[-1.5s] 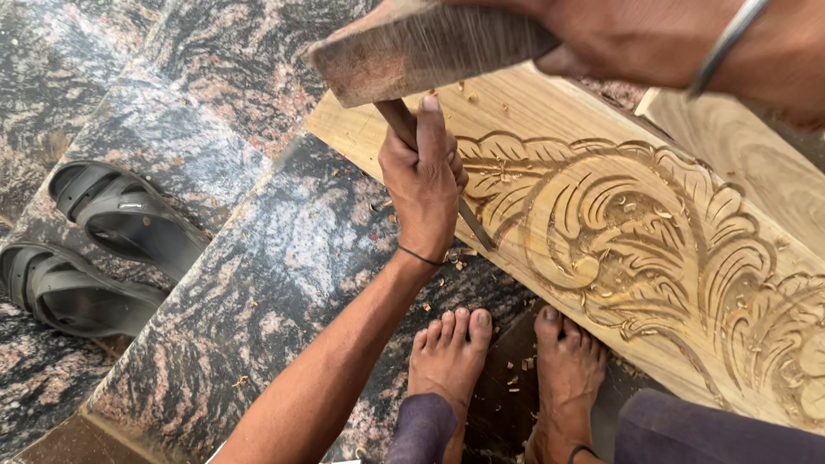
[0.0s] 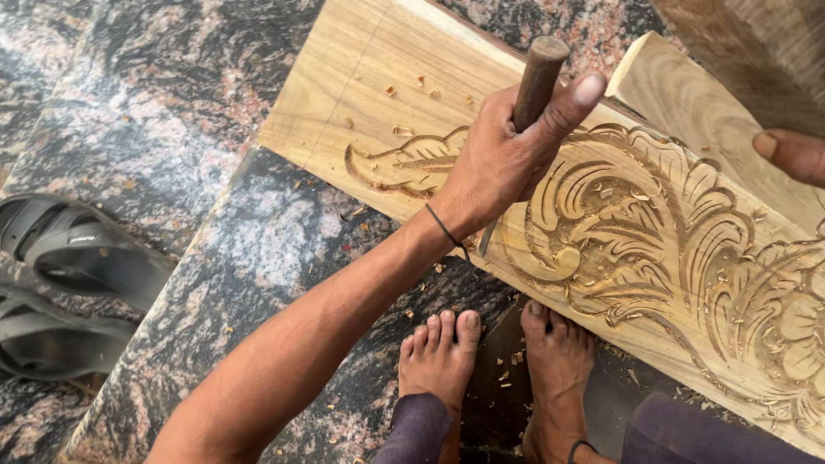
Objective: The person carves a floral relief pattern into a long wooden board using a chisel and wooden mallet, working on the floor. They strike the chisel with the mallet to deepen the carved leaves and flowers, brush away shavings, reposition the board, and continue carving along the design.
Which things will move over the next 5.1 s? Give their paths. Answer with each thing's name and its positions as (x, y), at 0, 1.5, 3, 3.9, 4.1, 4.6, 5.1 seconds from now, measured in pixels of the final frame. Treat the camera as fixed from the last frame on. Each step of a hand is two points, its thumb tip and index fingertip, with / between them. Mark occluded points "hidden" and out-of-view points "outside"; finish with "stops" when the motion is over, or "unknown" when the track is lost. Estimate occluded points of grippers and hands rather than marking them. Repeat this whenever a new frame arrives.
flat chisel with dark wooden handle: (526, 122) (641, 150) (625, 132) (440, 128) (445, 135) (493, 202) (545, 213)
wooden block mallet: (754, 58) hidden (796, 49) (768, 78) (767, 73) (757, 81) (677, 140)
left hand: (593, 91)/(543, 154) (706, 180)/(631, 196) (694, 150)/(601, 178) (484, 80)/(469, 131) (490, 92)/(471, 149) (553, 193)/(522, 202) (601, 228)/(587, 194)
right hand: (532, 312)/(536, 301) (539, 309)/(539, 299) (535, 308)/(542, 297) (536, 304)/(542, 292) (532, 306)/(537, 291) (527, 303)/(532, 289) (525, 301)/(529, 284)

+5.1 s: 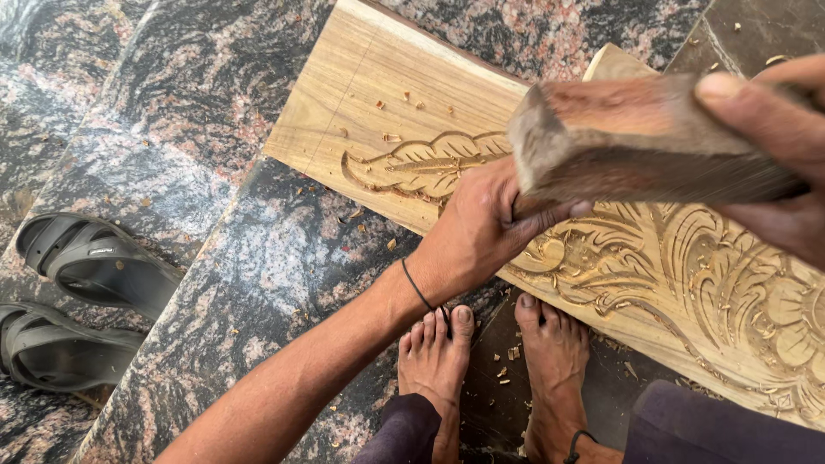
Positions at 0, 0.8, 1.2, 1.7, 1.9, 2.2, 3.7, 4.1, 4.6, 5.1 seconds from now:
flat chisel with dark wooden handle: (528, 206) (430, 133) (389, 129) (370, 124) (410, 153) (512, 213) (628, 155) (618, 161) (394, 239) (373, 274)
wooden block mallet: (651, 142) (696, 81) (627, 165) (643, 189) (638, 199) (602, 166) (602, 166) (602, 166) (602, 166) (611, 171)
left hand: (580, 216)/(566, 187) (476, 102)/(474, 143) (431, 90)/(449, 123) (388, 79)/(409, 111) (418, 104)/(446, 140) (512, 157)/(542, 182) (497, 298)/(501, 246) (503, 289)/(503, 249) (420, 245)/(413, 229) (417, 262)/(398, 254)
right hand: (526, 310)/(529, 293) (526, 314)/(527, 294) (528, 316)/(533, 297) (528, 324)/(534, 302) (523, 323)/(534, 306) (531, 277)/(542, 281) (626, 197)/(600, 207) (614, 206)/(590, 215) (596, 225)/(578, 234) (622, 203)/(644, 148)

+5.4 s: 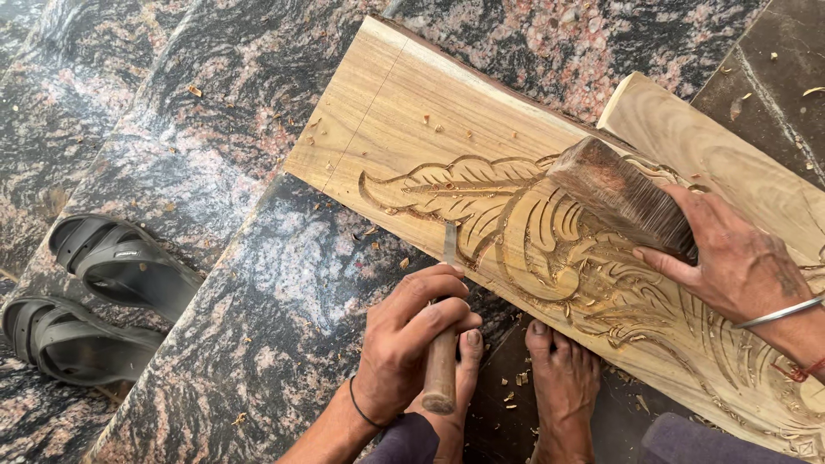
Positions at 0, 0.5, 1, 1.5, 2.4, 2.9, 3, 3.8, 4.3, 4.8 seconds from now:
flat chisel with dark wooden handle: (443, 338) (470, 344) (478, 342) (486, 341) (476, 315) (480, 341) (484, 339) (520, 337) (408, 249) (441, 291)
wooden block mallet: (632, 204) (648, 227) (674, 405) (635, 407) (637, 417) (661, 421) (668, 419) (646, 422) (630, 410) (627, 404)
left hand: (476, 325)/(463, 305) (501, 328)/(484, 312) (505, 326)/(489, 310) (509, 328)/(496, 311) (485, 300)/(490, 283) (484, 324)/(494, 307) (487, 326)/(499, 308) (512, 331)/(527, 310) (451, 225)/(442, 225) (456, 270)/(460, 260)
right hand: (644, 254)/(672, 185) (668, 298)/(696, 212) (692, 418)/(660, 361) (669, 431)/(634, 382) (689, 437)/(626, 395) (696, 434)/(634, 407) (697, 436)/(636, 408) (707, 433)/(656, 367) (711, 432)/(649, 365) (710, 424)/(645, 344)

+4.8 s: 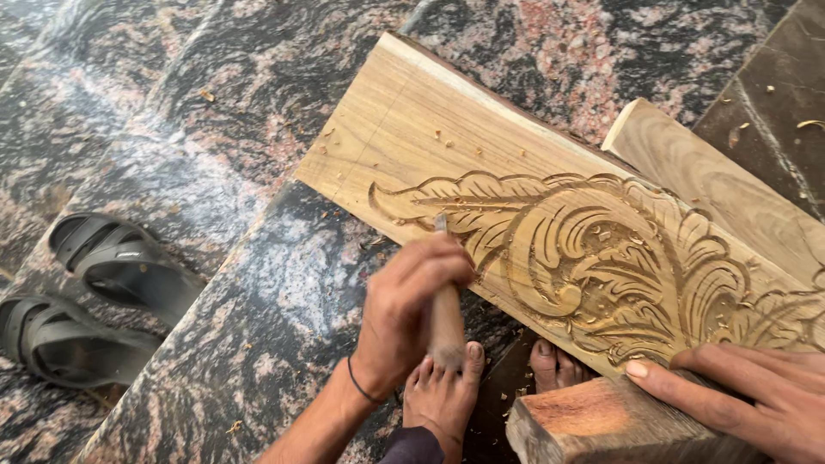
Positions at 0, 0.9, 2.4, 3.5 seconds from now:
flat chisel with dark wooden handle: (445, 303) (583, 223) (764, 372) outside
wooden block mallet: (625, 423) outside outside outside
left hand: (460, 283)/(465, 274) (594, 231)/(603, 231) (693, 369)/(719, 361) (706, 421)/(724, 398)
right hand: (707, 445)/(643, 363) outside/(690, 458) outside outside

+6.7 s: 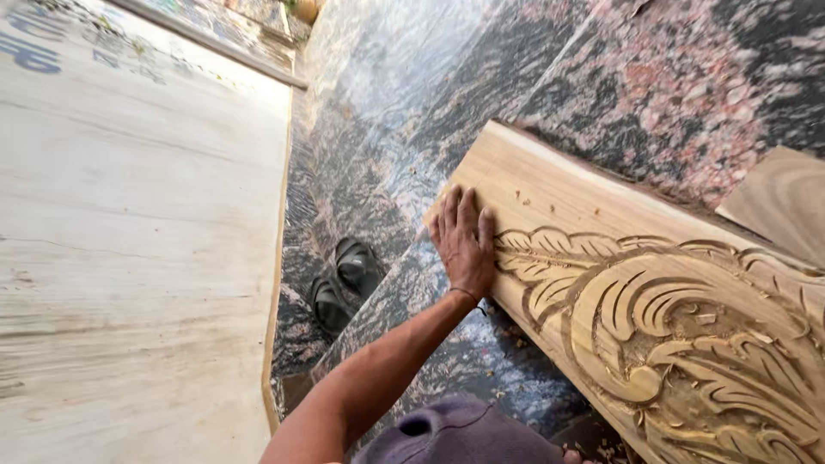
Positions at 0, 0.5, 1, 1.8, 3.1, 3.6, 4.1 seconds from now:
long board with floral carving: (670, 322) (774, 387) outside outside outside outside hidden
plain wooden plank: (780, 200) (780, 200) (780, 200) (780, 200) outside outside outside
left hand: (482, 213)/(463, 191) (464, 203)/(451, 183) (460, 213)/(451, 207) (671, 461)/(675, 447) unknown

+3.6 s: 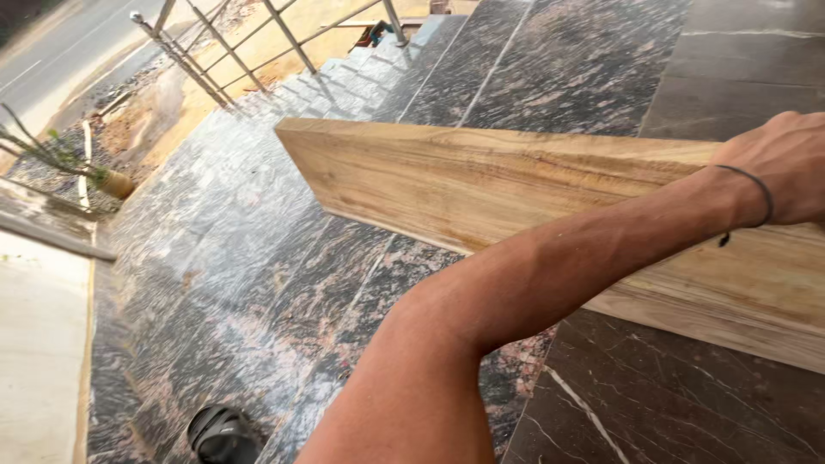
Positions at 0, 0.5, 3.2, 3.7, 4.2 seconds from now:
long board with floral carving: (567, 200) (724, 230) (663, 356) (733, 430) (700, 445)
plain wooden plank: (696, 322) (814, 349) (795, 345) stops
left hand: outside/(818, 165) outside outside outside outside

